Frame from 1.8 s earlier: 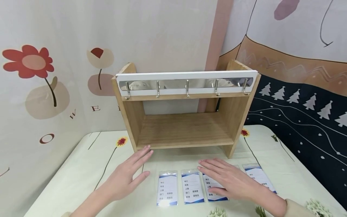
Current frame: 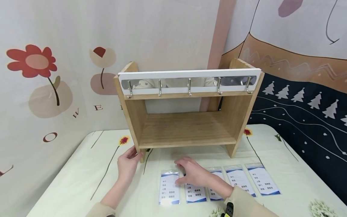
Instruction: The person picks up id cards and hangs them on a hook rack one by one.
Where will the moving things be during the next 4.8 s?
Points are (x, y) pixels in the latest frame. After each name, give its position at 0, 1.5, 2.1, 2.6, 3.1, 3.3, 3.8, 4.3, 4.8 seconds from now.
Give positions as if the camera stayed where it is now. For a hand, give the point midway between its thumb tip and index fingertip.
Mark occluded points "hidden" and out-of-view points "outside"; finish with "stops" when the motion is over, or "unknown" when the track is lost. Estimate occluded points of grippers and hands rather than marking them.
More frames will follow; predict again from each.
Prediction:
blue and white ID card: (170, 187) (169, 188) (170, 187) (169, 180) (170, 169) (170, 165) (170, 156) (170, 145) (166, 137)
right hand: (170, 174) (168, 179) (168, 178) (167, 169) (168, 158) (169, 154) (168, 146) (169, 135) (166, 126)

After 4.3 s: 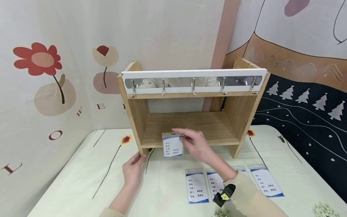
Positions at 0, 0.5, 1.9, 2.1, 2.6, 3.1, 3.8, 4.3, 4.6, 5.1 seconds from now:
blue and white ID card: (173, 145) (169, 137) (157, 117) (154, 116) (144, 114) (134, 114) stops
right hand: (171, 135) (168, 126) (157, 107) (154, 106) (143, 104) (135, 105) (133, 99) (139, 107) (155, 121) (183, 147)

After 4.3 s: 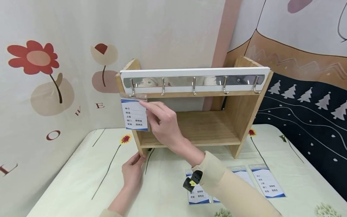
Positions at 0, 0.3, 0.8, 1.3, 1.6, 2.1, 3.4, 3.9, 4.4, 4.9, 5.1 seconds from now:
blue and white ID card: (197, 187) (197, 187) (197, 187) (197, 187) (198, 187) (198, 187) (197, 185) (194, 178) (193, 173) (192, 170) (191, 169)
right hand: (138, 107) (154, 122) (183, 147) (193, 170) (194, 172) (194, 173) (193, 172) (192, 164) (190, 159) (190, 155) (189, 154)

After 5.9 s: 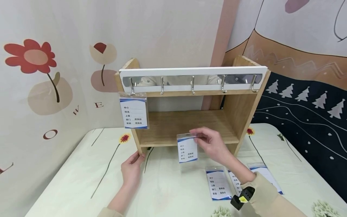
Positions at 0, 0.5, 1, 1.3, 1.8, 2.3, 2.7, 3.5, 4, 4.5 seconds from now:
blue and white ID card: (187, 148) (186, 139) (180, 134) (177, 129) (170, 123) (165, 116) (163, 113) (161, 112) (161, 112) (163, 110)
right hand: (187, 137) (187, 129) (181, 123) (178, 118) (173, 112) (168, 107) (165, 101) (163, 96) (164, 96) (170, 106)

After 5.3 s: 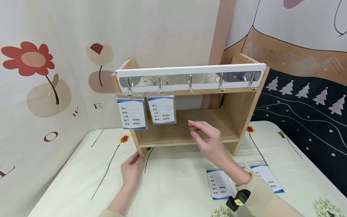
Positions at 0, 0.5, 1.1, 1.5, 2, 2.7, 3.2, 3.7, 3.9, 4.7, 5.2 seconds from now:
right hand: (185, 128) (192, 138) (196, 144) (201, 148) (203, 150) (206, 154) (210, 161) (213, 167) (212, 168) (210, 171) (211, 172)

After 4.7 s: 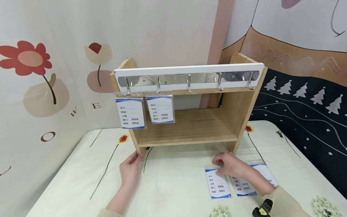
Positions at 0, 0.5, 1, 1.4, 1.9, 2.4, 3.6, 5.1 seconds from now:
blue and white ID card: (217, 181) (218, 181) (218, 182) (218, 182) (216, 177) (214, 175) (212, 165) (215, 142)
right hand: (209, 170) (210, 171) (209, 171) (209, 169) (208, 164) (206, 160) (206, 151) (212, 129)

